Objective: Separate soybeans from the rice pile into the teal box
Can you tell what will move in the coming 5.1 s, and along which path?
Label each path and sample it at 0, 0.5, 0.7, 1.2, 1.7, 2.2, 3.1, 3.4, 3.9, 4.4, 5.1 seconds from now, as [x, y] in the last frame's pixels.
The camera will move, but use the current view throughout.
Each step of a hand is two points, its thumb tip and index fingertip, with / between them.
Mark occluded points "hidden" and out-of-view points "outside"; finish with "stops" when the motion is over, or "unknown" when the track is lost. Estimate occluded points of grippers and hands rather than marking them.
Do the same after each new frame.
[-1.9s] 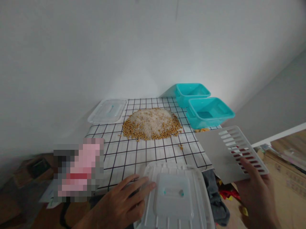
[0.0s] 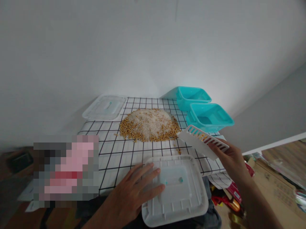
white slotted plastic divider: [202, 142] [206, 141] [206, 138] [202, 137] [207, 144] [210, 151] [199, 143] [189, 132] [183, 135] stops
left hand: [144, 192]/[164, 188] [145, 193]/[163, 186] [148, 192]/[164, 186] [150, 190]/[163, 185] [147, 188]/[163, 185] [149, 190]/[163, 185] [147, 189]/[163, 185] [147, 189]/[163, 185] [145, 191]/[162, 185] [143, 190]/[161, 185] [147, 191]/[161, 185]
right hand: [210, 145]/[208, 140] [213, 142]/[211, 138] [213, 140]/[211, 137] [207, 139]/[206, 136] [213, 147]/[212, 143] [218, 155]/[216, 150] [207, 145]/[204, 140] [197, 134]/[195, 131] [190, 135]/[189, 132] stops

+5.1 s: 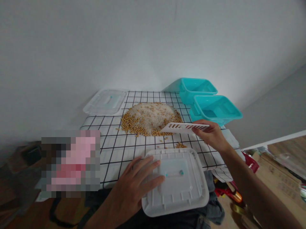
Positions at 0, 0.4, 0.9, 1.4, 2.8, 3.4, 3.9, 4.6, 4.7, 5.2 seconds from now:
white slotted plastic divider: [185, 128] [185, 128] [185, 130] [188, 132] [184, 138] [177, 138] [176, 135] [198, 136] [202, 140] [197, 133]
right hand: [192, 129]/[191, 127] [193, 129]/[192, 127] [193, 132]/[191, 129] [197, 134]/[194, 131] [191, 139]/[188, 136] [182, 138]/[177, 136] [182, 135]/[178, 132] [206, 140]/[205, 135] [209, 143]/[208, 138] [205, 136]/[204, 132]

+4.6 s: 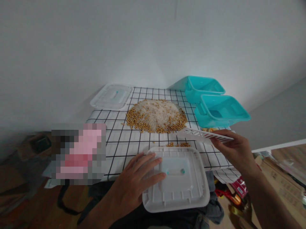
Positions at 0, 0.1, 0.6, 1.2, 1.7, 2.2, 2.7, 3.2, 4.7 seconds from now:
white slotted plastic divider: [203, 135] [207, 139] [203, 132] [191, 129] [187, 132] [181, 126] [181, 130] [183, 132] [185, 135]
right hand: [212, 139]/[211, 134] [214, 143]/[214, 138] [211, 136]/[209, 131] [199, 133]/[198, 129] [195, 134]/[194, 130] [190, 128]/[188, 124] [189, 131]/[187, 128] [190, 132]/[187, 129] [193, 136]/[191, 132]

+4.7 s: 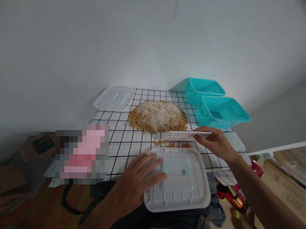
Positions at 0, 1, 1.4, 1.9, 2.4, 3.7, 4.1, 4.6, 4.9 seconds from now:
white slotted plastic divider: [186, 136] [205, 126] [214, 136] [215, 138] [207, 136] [204, 133] [200, 135] stops
left hand: [151, 181]/[166, 176] [151, 181]/[166, 177] [152, 182]/[166, 177] [149, 180]/[166, 177] [154, 188]/[163, 175] [152, 191]/[163, 175] [149, 184]/[164, 176] [147, 181]/[164, 177] [146, 181]/[165, 177]
right hand: [194, 137]/[192, 133] [214, 130]/[213, 124] [222, 141]/[222, 136] [223, 143]/[222, 139] [216, 141]/[213, 137] [214, 138]/[210, 133] [209, 139]/[205, 134] [210, 139]/[207, 134] [211, 141]/[208, 134]

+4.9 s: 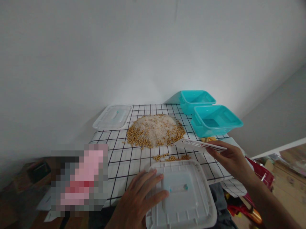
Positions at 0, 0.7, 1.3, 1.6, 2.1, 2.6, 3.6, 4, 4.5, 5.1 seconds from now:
white slotted plastic divider: [199, 146] [190, 143] [190, 139] [191, 140] [190, 144] [198, 148] [203, 137] [207, 141] [206, 146] [210, 148]
right hand: [208, 150]/[205, 144] [199, 144]/[196, 142] [198, 141]/[195, 138] [199, 142]/[197, 140] [199, 146]/[195, 143] [206, 150]/[202, 145] [209, 141]/[208, 137] [212, 145]/[211, 141] [213, 150]/[211, 145] [217, 153]/[216, 148]

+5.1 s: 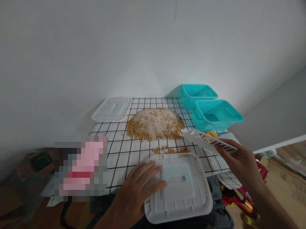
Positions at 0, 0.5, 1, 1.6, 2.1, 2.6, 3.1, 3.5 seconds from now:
white slotted plastic divider: [209, 142] [200, 140] [197, 142] [202, 142] [197, 143] [200, 143] [201, 145] [201, 148]
right hand: [216, 147]/[216, 142] [207, 144]/[205, 139] [205, 146]/[203, 141] [210, 147]/[208, 142] [205, 148]/[202, 143] [208, 148]/[205, 143] [209, 150]/[205, 145] [209, 153]/[205, 147]

